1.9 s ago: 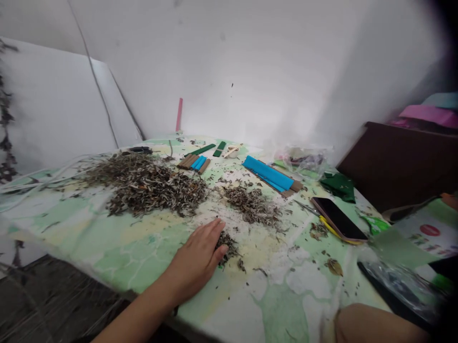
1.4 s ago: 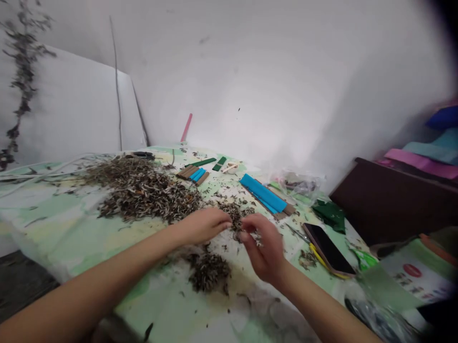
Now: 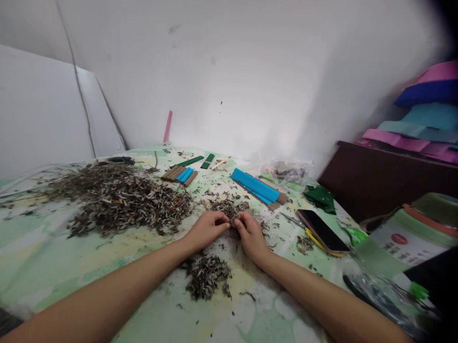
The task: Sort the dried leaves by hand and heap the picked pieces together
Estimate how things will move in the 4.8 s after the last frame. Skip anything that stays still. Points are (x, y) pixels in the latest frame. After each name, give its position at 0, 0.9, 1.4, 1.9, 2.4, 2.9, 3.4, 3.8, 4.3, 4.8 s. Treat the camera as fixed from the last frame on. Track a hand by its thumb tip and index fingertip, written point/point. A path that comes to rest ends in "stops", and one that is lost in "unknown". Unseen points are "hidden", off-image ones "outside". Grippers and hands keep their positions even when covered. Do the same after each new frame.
dried leaf sprig: (232, 224) (230, 227) (229, 227) (218, 229) hidden hidden hidden hidden hidden hidden
dried leaf sprig: hidden hidden hidden hidden hidden hidden (236, 197) (232, 188) (225, 215) (226, 214)
left hand: (229, 225)/(230, 228) (229, 226)/(228, 232) (225, 227)/(222, 235) (217, 224)/(214, 232) (219, 257)/(230, 261) (216, 227)/(224, 224) (216, 223)/(223, 216) (211, 211)/(220, 207) (223, 215)/(226, 212) (222, 219)/(223, 217)
right hand: (236, 220)/(236, 225) (232, 222)/(235, 229) (230, 226)/(234, 234) (225, 239)/(230, 249) (250, 210)/(244, 207) (243, 195)/(242, 197) (237, 196)/(235, 197) (231, 187)/(232, 187) (225, 213)/(226, 212) (230, 212)/(231, 212)

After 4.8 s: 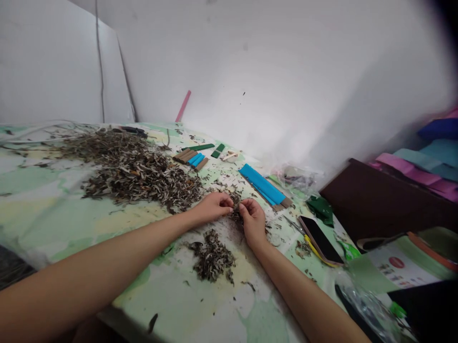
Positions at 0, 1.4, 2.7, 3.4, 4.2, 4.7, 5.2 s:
dried leaf sprig: (236, 207) (231, 206) (233, 208) (230, 202) (235, 210) (235, 219) hidden
left hand: (232, 211)/(233, 209) (230, 207)/(230, 210) (232, 209)/(232, 208) (228, 204)/(229, 205) (234, 214)/(232, 217) (232, 222)/(233, 227) (234, 237)/(237, 246)
right hand: (240, 205)/(241, 205) (247, 203)/(246, 209) (234, 207)/(235, 210) (240, 209)/(240, 211) (242, 203)/(242, 210) (243, 203)/(241, 212) (260, 210)/(255, 210)

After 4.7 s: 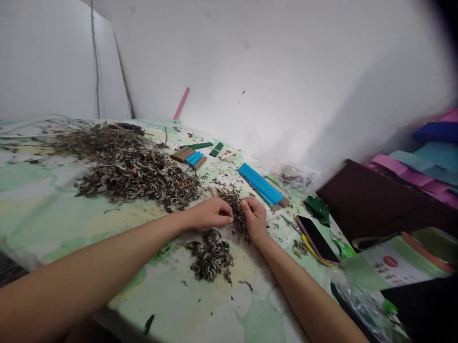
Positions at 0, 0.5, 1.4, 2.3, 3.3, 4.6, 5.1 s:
dried leaf sprig: hidden hidden (249, 197) (233, 204) (234, 206) (232, 215) (235, 220)
left hand: (230, 221)/(231, 226) (233, 236)/(236, 246) (227, 206)/(232, 205) (229, 205)/(231, 204) (232, 210)/(229, 214) (233, 220)/(226, 225) (234, 221)/(233, 222)
right hand: (242, 203)/(239, 211) (259, 209)/(254, 210) (249, 198)/(251, 192) (237, 204)/(237, 202) (237, 206)/(236, 209) (250, 201)/(249, 208) (246, 213)/(242, 216)

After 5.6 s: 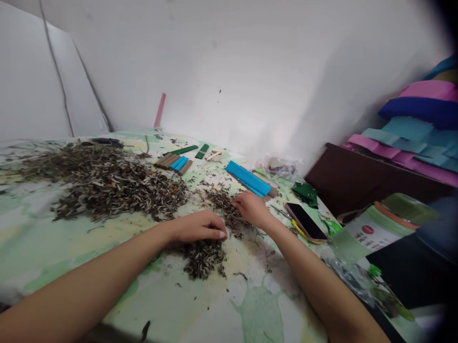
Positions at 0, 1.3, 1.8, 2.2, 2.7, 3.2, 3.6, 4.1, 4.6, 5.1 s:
left hand: (225, 236)/(227, 242) (221, 209)/(222, 209) (213, 199)/(213, 202) (216, 212)/(217, 215) (221, 218)/(221, 219) (219, 212)/(217, 217) (214, 213)/(211, 219) (217, 209)/(210, 217) (218, 205)/(213, 213) (218, 212)/(220, 214)
right hand: (235, 204)/(236, 209) (224, 205)/(224, 209) (224, 211)/(228, 220) (235, 220)/(231, 225) (227, 208)/(227, 206) (227, 208)/(224, 210) (227, 212)/(224, 212) (226, 220)/(223, 224) (227, 217)/(225, 219) (225, 212)/(221, 215)

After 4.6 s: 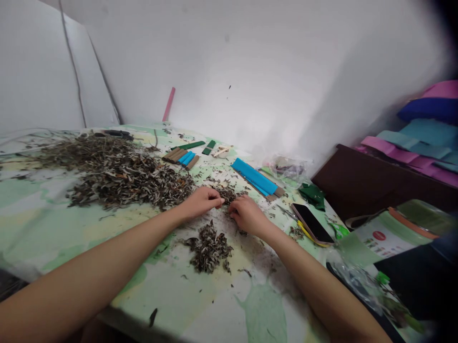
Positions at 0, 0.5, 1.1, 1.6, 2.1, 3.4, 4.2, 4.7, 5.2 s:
dried leaf sprig: hidden (226, 209) (227, 203) (223, 197) (224, 210) (214, 233) (213, 232) hidden hidden
left hand: (226, 201)/(219, 209) (225, 208)/(227, 210) (223, 200)/(221, 203) (225, 197)/(221, 203) (222, 209)/(221, 212) (209, 235)/(207, 238) (207, 231)/(211, 232) (217, 254)/(227, 242) (214, 210)/(220, 210)
right hand: (233, 214)/(230, 216) (231, 209)/(227, 212) (230, 207)/(229, 211) (223, 202)/(221, 201) (224, 211)/(222, 213) (216, 231)/(215, 236) (221, 232)/(219, 231) (237, 205)/(236, 198) (234, 213)/(227, 208)

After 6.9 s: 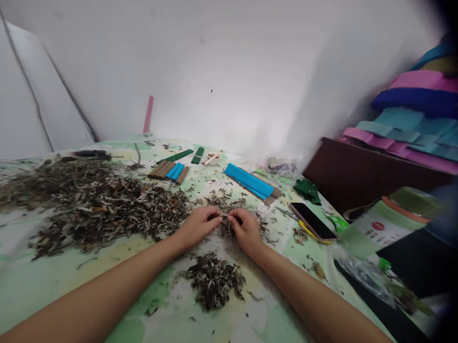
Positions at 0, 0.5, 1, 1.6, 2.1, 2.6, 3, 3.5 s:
left hand: (222, 219)/(219, 225) (224, 219)/(223, 223) (225, 218)/(222, 222) (218, 217)/(213, 228) (235, 254)/(233, 266) (237, 244)/(236, 255) (226, 229)/(230, 231) (225, 221)/(227, 224)
right hand: (230, 217)/(228, 221) (227, 220)/(225, 224) (230, 218)/(227, 222) (232, 224)/(234, 233) (255, 224)/(255, 226) (259, 208)/(253, 209) (247, 216)/(243, 217) (249, 206)/(248, 208)

